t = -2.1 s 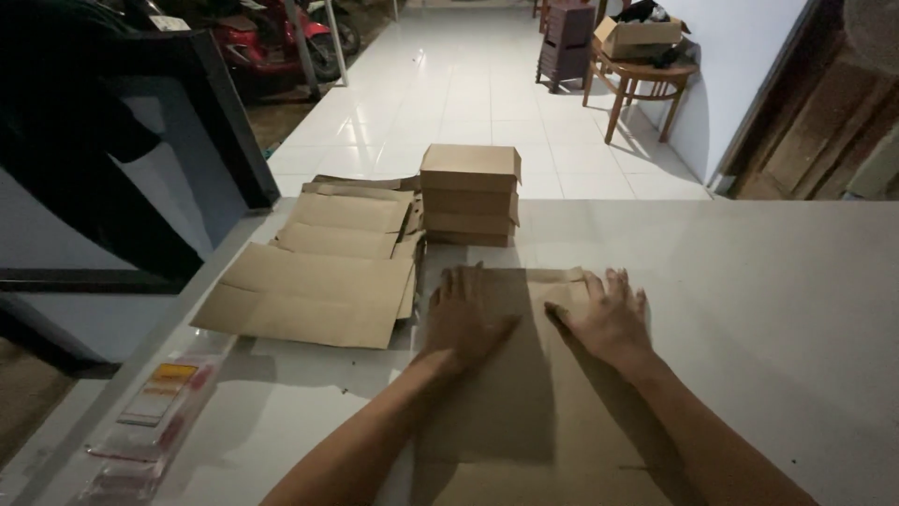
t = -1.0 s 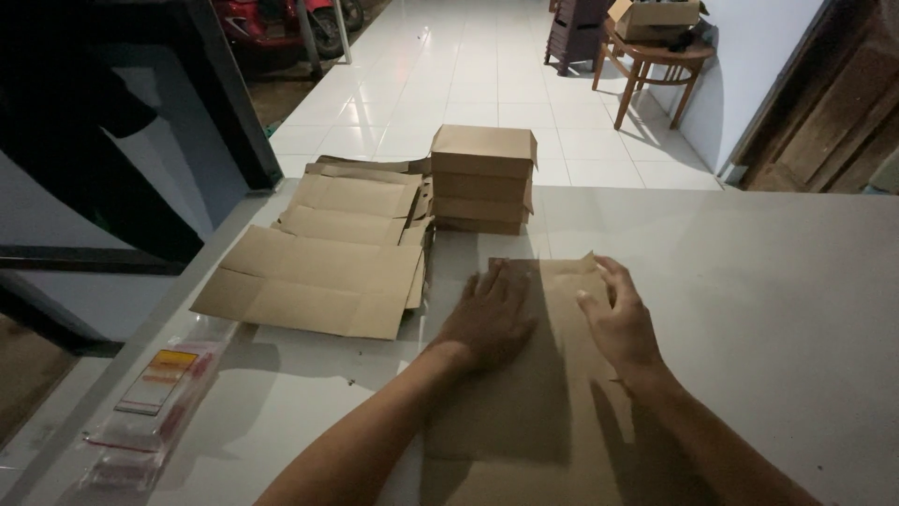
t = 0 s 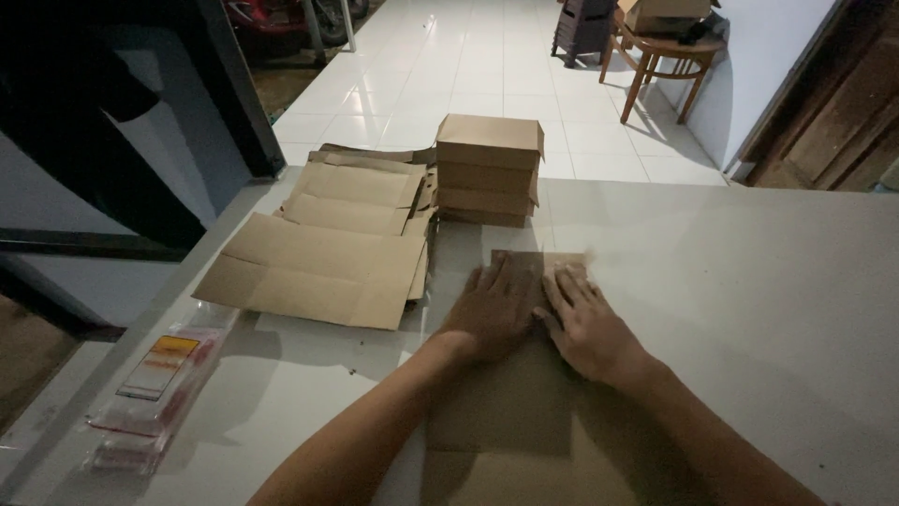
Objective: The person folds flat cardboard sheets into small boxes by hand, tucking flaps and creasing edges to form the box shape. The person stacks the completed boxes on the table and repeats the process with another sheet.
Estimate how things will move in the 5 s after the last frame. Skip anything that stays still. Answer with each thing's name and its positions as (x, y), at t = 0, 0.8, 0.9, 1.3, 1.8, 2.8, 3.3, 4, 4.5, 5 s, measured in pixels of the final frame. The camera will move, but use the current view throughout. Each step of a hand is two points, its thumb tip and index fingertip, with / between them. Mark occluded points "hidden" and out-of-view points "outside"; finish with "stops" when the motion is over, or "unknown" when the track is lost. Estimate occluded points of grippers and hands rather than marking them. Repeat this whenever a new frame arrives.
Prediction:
brown die-cut cardboard box sheet: (548, 365) (542, 342) (540, 337) (537, 337) (531, 343) (518, 338) (531, 335) (538, 342) (545, 341) (555, 350)
left hand: (541, 309)/(531, 273) (519, 301)/(517, 279) (482, 293)/(489, 281) (477, 298)/(476, 304) (511, 330)/(508, 322) (468, 379)/(449, 330) (481, 368)/(449, 345) (468, 324)/(452, 344) (542, 345)/(529, 371) (553, 347)/(546, 350)
right hand: (538, 316)/(545, 287) (566, 312)/(568, 273) (576, 301)/(583, 263) (582, 313)/(587, 277) (538, 350)/(547, 357) (549, 336)/(558, 336) (556, 391)/(533, 325) (565, 397)/(553, 320) (575, 380)/(554, 317) (570, 376)/(568, 385)

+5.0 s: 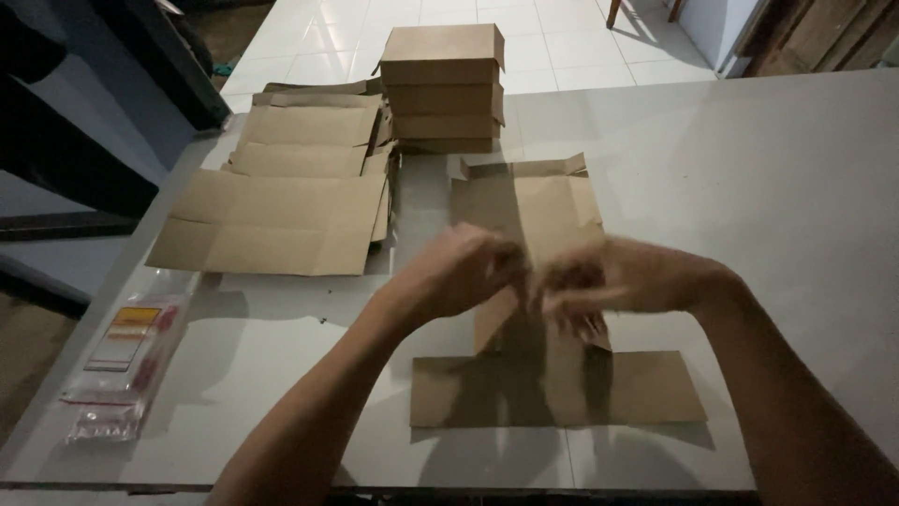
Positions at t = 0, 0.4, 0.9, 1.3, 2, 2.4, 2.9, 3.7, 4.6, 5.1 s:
brown die-cut cardboard box sheet: (528, 281) (528, 282) (522, 281) (521, 280) (527, 277) (535, 267) (522, 259) (496, 265) (473, 269) (487, 287)
left hand: (526, 277)/(521, 281) (500, 287)/(490, 300) (554, 468)/(618, 351) (534, 445)/(624, 363) (560, 424)/(641, 419) (562, 355)/(633, 364) (500, 308)/(517, 277) (485, 318)/(510, 277) (444, 277)/(439, 328) (421, 304)/(386, 269)
right hand: (543, 308)/(544, 317) (573, 282)/(573, 284) (584, 302)/(595, 301) (578, 304)/(593, 300) (580, 304)/(592, 296) (583, 302)/(593, 289) (528, 294)/(535, 298) (549, 309)/(589, 321) (529, 310)/(522, 304) (564, 295)/(597, 282)

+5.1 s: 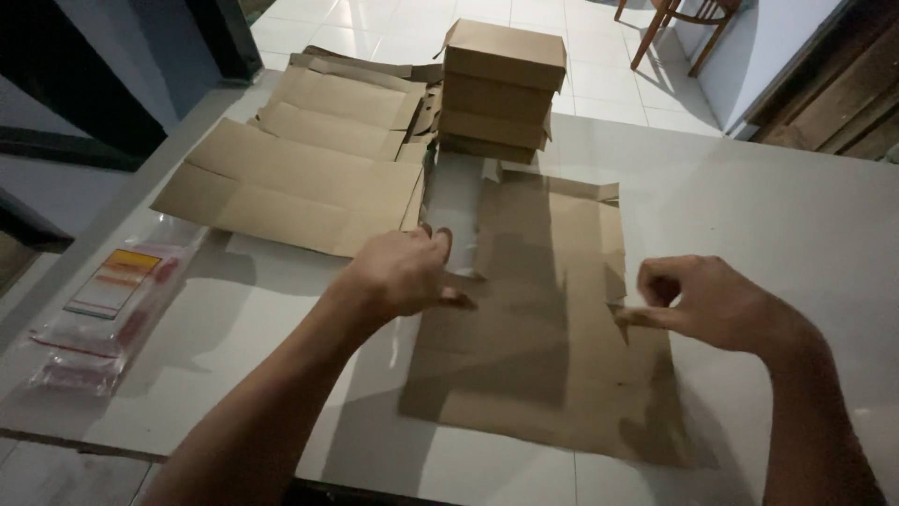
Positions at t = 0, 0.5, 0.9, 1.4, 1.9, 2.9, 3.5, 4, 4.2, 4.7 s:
brown die-cut cardboard box sheet: (542, 301) (545, 301) (553, 293) (553, 285) (554, 295) (553, 293) (557, 296) (539, 324) stops
left hand: (475, 305)/(439, 262) (467, 319)/(449, 260) (517, 250)/(497, 259) (537, 327)/(548, 327) (556, 295)/(502, 318) (524, 304)/(523, 307) (505, 266)/(506, 278) (495, 265)/(489, 254) (503, 273)/(497, 248) (505, 288)/(509, 281)
right hand: (618, 323)/(653, 316) (628, 346)/(638, 298) (628, 310)/(631, 269) (549, 333)/(557, 342) (605, 297)/(608, 299) (591, 309)/(595, 317) (613, 279)/(599, 267) (606, 277)/(627, 274) (609, 278)/(615, 253) (581, 287)/(560, 249)

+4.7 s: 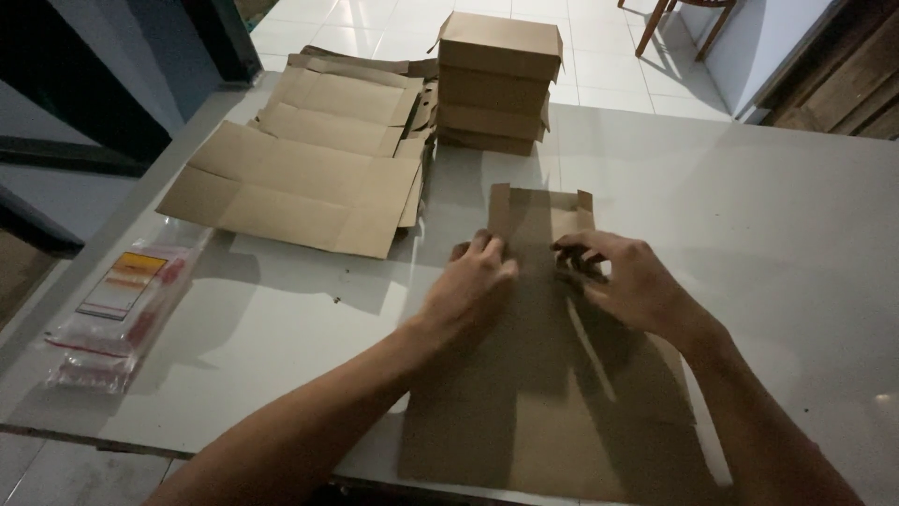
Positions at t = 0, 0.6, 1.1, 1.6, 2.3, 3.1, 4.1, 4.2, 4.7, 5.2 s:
brown die-cut cardboard box sheet: (539, 318) (544, 310) (543, 346) (539, 348) (544, 330) (547, 331) (553, 310) (551, 302) (549, 300) (550, 312)
left hand: (503, 283)/(508, 276) (511, 272)/(525, 261) (504, 264)/(487, 233) (516, 261)/(538, 224) (536, 391)/(586, 352) outside/(658, 500) (550, 352)/(640, 361) (568, 358)/(625, 329) (576, 305)/(631, 338) (550, 344)/(586, 305)
right hand: (578, 280)/(556, 242) (601, 267)/(596, 253) (609, 258)/(611, 221) (582, 269)/(553, 248) (589, 259)/(607, 225) (581, 247)/(608, 213) (600, 305)/(594, 234) (620, 361)/(590, 253) (583, 250)/(601, 214) (586, 256)/(602, 215)

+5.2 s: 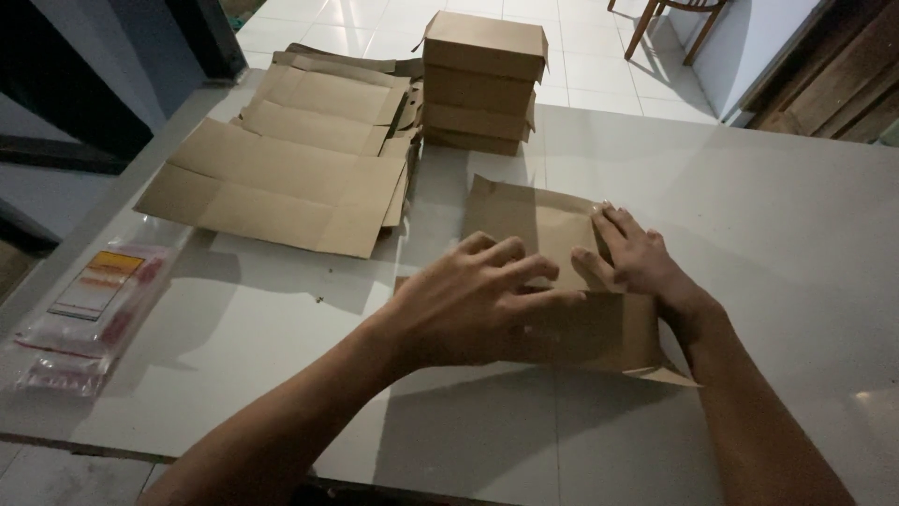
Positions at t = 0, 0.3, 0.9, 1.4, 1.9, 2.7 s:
brown die-cut cardboard box sheet: (542, 306) (533, 301) (520, 286) (523, 285) (525, 282) (538, 270)
left hand: (542, 335)/(578, 297) (526, 395)/(554, 348) (522, 365)/(539, 297) (533, 366)/(543, 303) (527, 365)/(537, 299) (530, 348)/(523, 342)
right hand: (578, 252)/(594, 212) (605, 247)/(597, 222) (576, 341)/(616, 357) (543, 359)/(566, 377) (586, 312)/(573, 304) (562, 390)/(568, 367)

